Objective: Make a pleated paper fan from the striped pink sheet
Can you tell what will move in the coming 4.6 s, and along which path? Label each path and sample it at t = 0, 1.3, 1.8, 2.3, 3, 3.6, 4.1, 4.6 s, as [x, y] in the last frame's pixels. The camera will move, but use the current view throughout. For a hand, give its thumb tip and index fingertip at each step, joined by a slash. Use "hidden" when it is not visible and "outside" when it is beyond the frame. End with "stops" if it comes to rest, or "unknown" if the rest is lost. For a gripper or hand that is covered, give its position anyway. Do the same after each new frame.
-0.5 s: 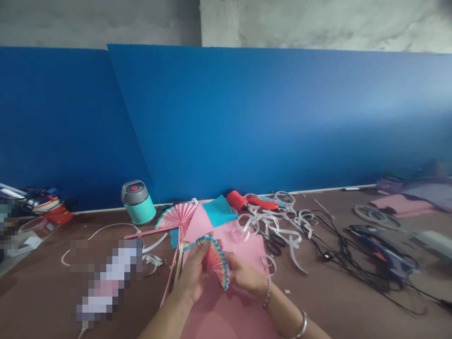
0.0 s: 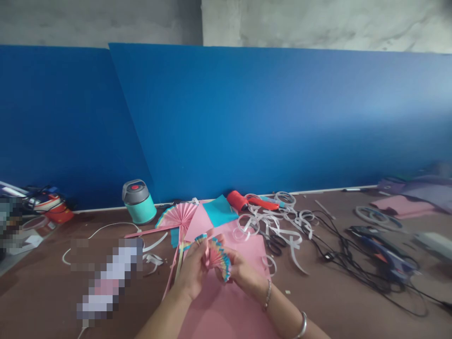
pleated pink paper with striped edge: [215, 255] [200, 267] [200, 267] [200, 264] [209, 253] [205, 256] [202, 267] [204, 259]
left hand: [209, 237]/[212, 234] [202, 240]/[202, 240] [200, 239]/[199, 238] [200, 237]/[203, 235] [215, 243]/[215, 248] [205, 235]/[202, 242] [201, 239]/[199, 242] [208, 240]/[203, 251]
right hand: [214, 275]/[212, 266] [214, 287]/[201, 277] [212, 286]/[200, 272] [203, 288]/[200, 280] [214, 261]/[210, 253] [210, 274]/[208, 262] [209, 293]/[201, 284] [207, 283]/[203, 280]

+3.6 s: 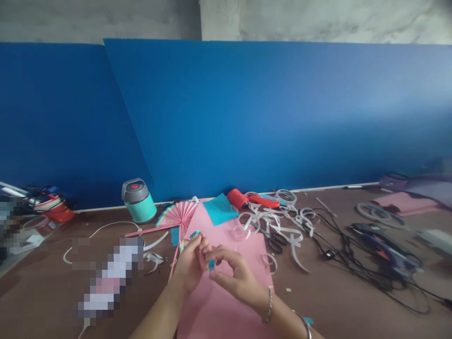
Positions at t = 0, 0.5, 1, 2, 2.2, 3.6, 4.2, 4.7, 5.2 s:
pleated pink paper with striped edge: [205, 254] [202, 266] [204, 258] [216, 241] [221, 238] [228, 229] [208, 246] [208, 251] [213, 253]
left hand: [205, 233]/[202, 241] [201, 237]/[199, 240] [208, 238]/[204, 250] [200, 233]/[201, 228] [216, 249]/[215, 237] [217, 244]/[216, 259] [210, 240]/[211, 238] [211, 238]/[211, 231] [217, 242]/[223, 238]
right hand: [210, 273]/[208, 260] [210, 291]/[201, 283] [207, 281]/[203, 278] [238, 230]/[237, 232] [238, 231]/[236, 231] [246, 227]/[244, 226] [216, 272]/[207, 267] [215, 264]/[212, 243] [222, 253]/[220, 245]

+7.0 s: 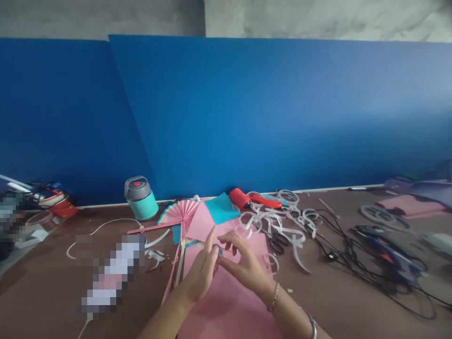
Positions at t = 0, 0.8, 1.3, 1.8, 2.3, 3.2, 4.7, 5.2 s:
pleated pink paper with striped edge: [218, 253] [220, 240] [220, 241] [219, 242] [216, 247] [217, 245] [220, 242] [218, 240]
right hand: [219, 257]/[217, 242] [227, 246]/[228, 233] [227, 248]/[228, 241] [227, 248]/[227, 244] [226, 250]/[224, 249] [226, 250]/[224, 250] [229, 248]/[227, 242] [226, 248]/[227, 247]

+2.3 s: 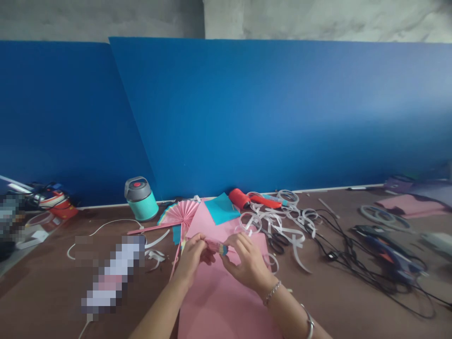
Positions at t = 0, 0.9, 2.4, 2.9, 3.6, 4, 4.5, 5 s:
right hand: [226, 250]/[224, 249] [226, 250]/[224, 251] [229, 248]/[227, 242] [226, 248]/[228, 247] [222, 248]/[222, 259] stops

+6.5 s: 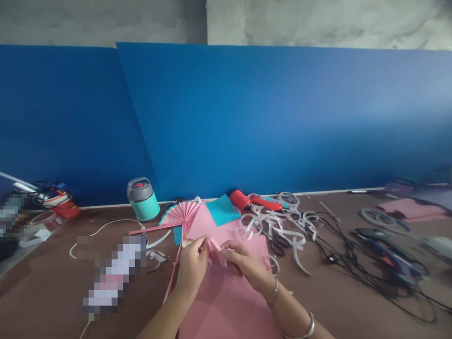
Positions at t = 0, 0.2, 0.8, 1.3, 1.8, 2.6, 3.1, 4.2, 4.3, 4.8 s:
left hand: [212, 242]/[214, 247] [212, 244]/[215, 239] [213, 244]/[218, 243] [214, 244]/[216, 258] [214, 244]/[216, 258] [215, 243]/[217, 258] [219, 241]/[222, 255] [212, 236]/[220, 237] [212, 236]/[219, 235] [211, 236]/[212, 246]
right hand: [222, 251]/[222, 255] [221, 252]/[221, 255] [222, 255]/[226, 262] [219, 254]/[224, 267] [219, 253]/[224, 265] [218, 252]/[224, 263] [220, 253]/[224, 264] [220, 261]/[219, 238] [224, 257]/[221, 238] [232, 250]/[225, 236]

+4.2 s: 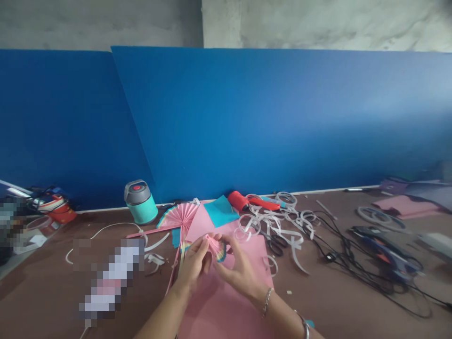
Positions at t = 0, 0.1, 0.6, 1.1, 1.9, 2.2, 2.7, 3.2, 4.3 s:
pleated pink paper with striped edge: [215, 247] [216, 245] [219, 244] [219, 245] [221, 240] [222, 239] [224, 242] [225, 241] [223, 238]
left hand: [210, 237]/[218, 238] [210, 237]/[217, 237] [209, 238]/[210, 247] [209, 244]/[211, 243] [214, 244]/[215, 238] [218, 248]/[220, 239] [223, 254]/[227, 247] [219, 250]/[223, 240] [215, 244]/[216, 236]
right hand: [219, 262]/[217, 240] [223, 259]/[219, 240] [231, 251]/[224, 237] [231, 247]/[221, 238] [227, 248]/[227, 230] [227, 250]/[222, 247] [227, 251]/[221, 253] [227, 252]/[219, 250] [225, 248]/[227, 245]

